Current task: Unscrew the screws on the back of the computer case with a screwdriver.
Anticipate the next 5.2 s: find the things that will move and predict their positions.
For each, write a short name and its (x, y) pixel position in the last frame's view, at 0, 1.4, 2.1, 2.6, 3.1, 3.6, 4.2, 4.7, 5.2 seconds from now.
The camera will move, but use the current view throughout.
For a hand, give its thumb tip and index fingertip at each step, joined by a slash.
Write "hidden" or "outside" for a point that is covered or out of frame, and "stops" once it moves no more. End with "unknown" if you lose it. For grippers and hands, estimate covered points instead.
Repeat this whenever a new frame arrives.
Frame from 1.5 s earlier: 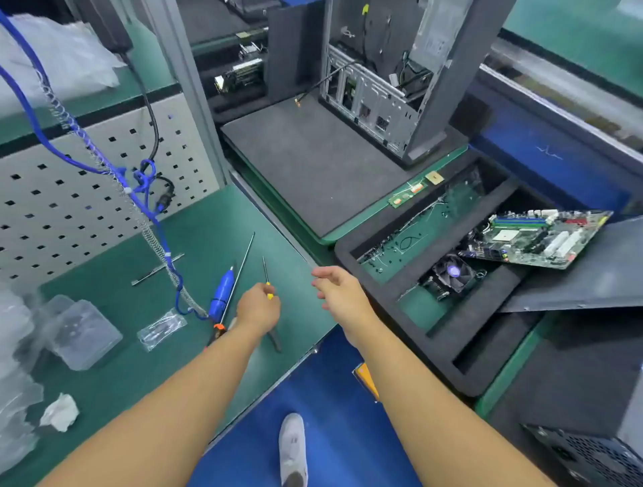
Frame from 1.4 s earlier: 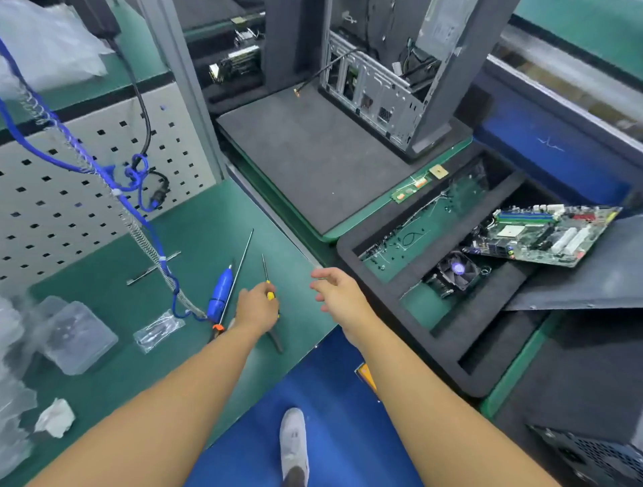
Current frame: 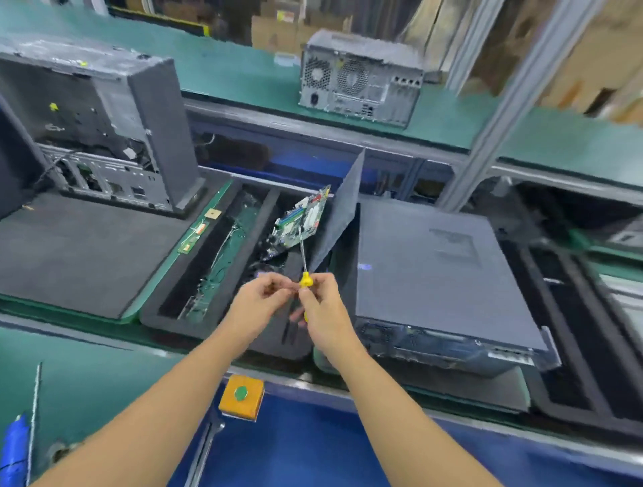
yellow and black screwdriver: (305, 278) (549, 400) (546, 399) (554, 406) (552, 397) (551, 407) (554, 404) (553, 402) (548, 404)
left hand: (286, 295)/(292, 292) (527, 353)/(537, 349) (528, 353)/(534, 349) (522, 355)/(538, 338) (517, 354)/(537, 334) (519, 361)/(535, 367) (517, 350)/(531, 327) stops
right hand: (302, 290)/(302, 286) (558, 398)/(543, 376) (559, 397)/(544, 375) (549, 399)/(531, 400) (548, 394)/(552, 415) (557, 401)/(545, 400) (544, 417)/(564, 423) (549, 410)/(554, 419) (547, 410)/(538, 413)

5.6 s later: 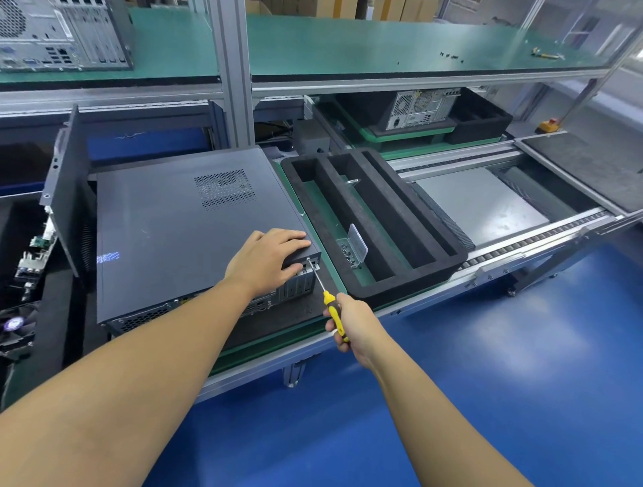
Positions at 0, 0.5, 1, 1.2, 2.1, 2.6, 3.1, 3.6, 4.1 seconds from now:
yellow and black screwdriver: (330, 302) (324, 286) (330, 294) (322, 282) (330, 296) (328, 299) (332, 300) (295, 301) (222, 346)
left hand: (301, 264)/(306, 239) (300, 264)/(307, 240) (291, 267)/(294, 265) (298, 277)/(302, 285) (324, 268)/(318, 267) (313, 262)/(315, 264) (312, 261)/(317, 263) (263, 297)/(266, 286) (196, 304)/(212, 302)
right hand: (336, 300)/(325, 315) (330, 294)/(331, 307) (324, 302)/(335, 303) (328, 293)/(337, 298) (327, 303)/(334, 306) (331, 301)/(328, 305) (329, 306)/(330, 304) (301, 307)/(288, 315) (228, 351)/(217, 359)

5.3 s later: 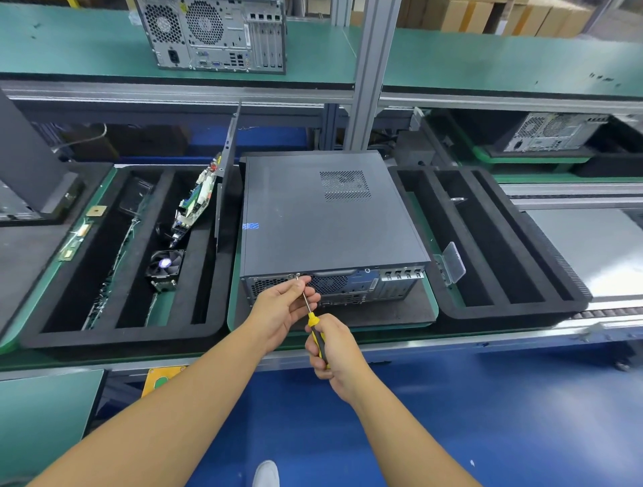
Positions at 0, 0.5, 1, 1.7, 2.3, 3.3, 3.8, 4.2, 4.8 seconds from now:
left hand: (301, 284)/(310, 279) (301, 283)/(312, 279) (305, 295)/(306, 302) (306, 296)/(310, 298) (310, 292)/(310, 295) (308, 293)/(314, 293) (310, 292)/(314, 295) (311, 288)/(312, 294) (313, 288)/(312, 290)
right hand: (319, 329)/(307, 333) (318, 329)/(307, 332) (299, 324)/(288, 338) (305, 321)/(293, 334) (298, 321)/(296, 339) (306, 326)/(303, 336) (311, 327)/(288, 340) (299, 321)/(298, 334) (297, 322)/(296, 334)

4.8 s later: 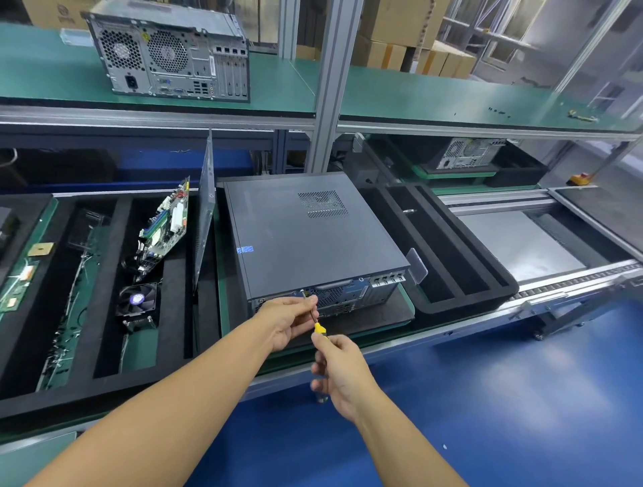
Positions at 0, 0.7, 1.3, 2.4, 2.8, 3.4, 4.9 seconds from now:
yellow and black screwdriver: (320, 328) (321, 329) (319, 331) (315, 335) (318, 335) (323, 334) (484, 250)
left hand: (319, 301)/(316, 303) (316, 304)/(313, 306) (315, 302)/(314, 302) (315, 300)/(313, 301) (309, 304)/(312, 301) (305, 292)/(312, 295) (440, 267)/(446, 264)
right hand: (314, 333)/(313, 346) (316, 335)/(316, 345) (312, 337)/(315, 341) (304, 344)/(315, 349) (315, 338)/(306, 347) (314, 343)/(320, 344) (471, 254)/(462, 258)

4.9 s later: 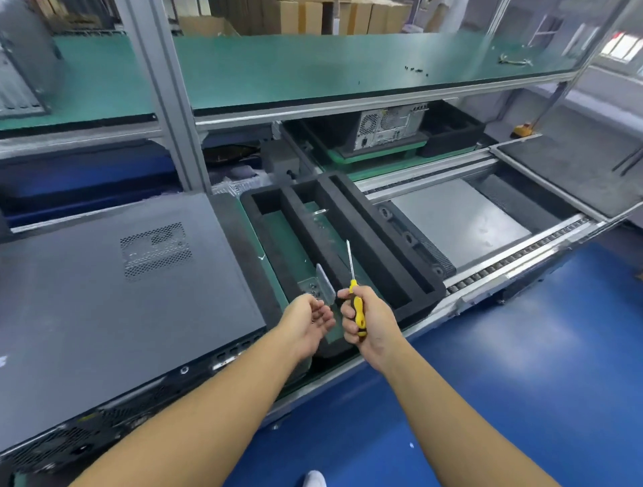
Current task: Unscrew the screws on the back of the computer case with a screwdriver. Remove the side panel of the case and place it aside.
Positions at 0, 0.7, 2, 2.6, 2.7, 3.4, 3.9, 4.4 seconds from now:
yellow and black screwdriver: (355, 291) (384, 271) (277, 276) (276, 292) (275, 293) (271, 310) stops
dark gray case side panel: (116, 306) (116, 306) (116, 306) (116, 306) (116, 306) (127, 297) (135, 297) (124, 288)
left hand: (320, 307)/(324, 305) (314, 255)/(310, 277) (163, 387)/(154, 308) (162, 384)/(154, 309) (161, 385)/(154, 309) (108, 414)/(83, 333) (101, 409)/(83, 344) (53, 401)/(72, 329)
right hand: (349, 290)/(338, 297) (379, 274)/(372, 277) (276, 280)/(278, 283) (276, 302)/(282, 292) (273, 304)/(284, 288) (184, 396)/(150, 311) (195, 364)/(156, 320) (183, 349)/(143, 309)

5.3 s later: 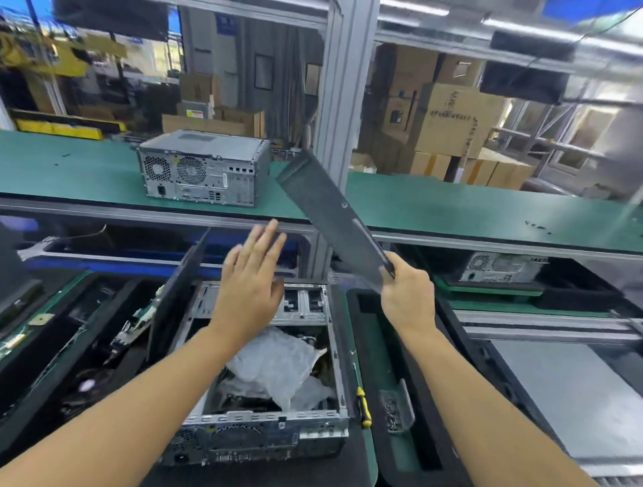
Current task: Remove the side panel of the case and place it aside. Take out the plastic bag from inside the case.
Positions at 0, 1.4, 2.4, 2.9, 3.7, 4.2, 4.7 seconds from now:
dark gray case side panel: (334, 216) (489, 280) (492, 296) (482, 307) (476, 309) stops
translucent plastic bag: (276, 369) (276, 369) (276, 369) (276, 369) (276, 369) (258, 369) (257, 362)
left hand: (278, 275)/(279, 236) (449, 338)/(453, 337) (488, 341)/(481, 331) (458, 346)/(460, 346) (309, 315)/(321, 316) (233, 352)/(245, 341) (240, 347)/(248, 329)
right hand: (388, 272)/(379, 252) (530, 283)/(525, 270) (525, 288)/(519, 280) (513, 302)/(518, 293) (327, 305)/(322, 307) (251, 359)/(265, 338) (267, 371)/(262, 346)

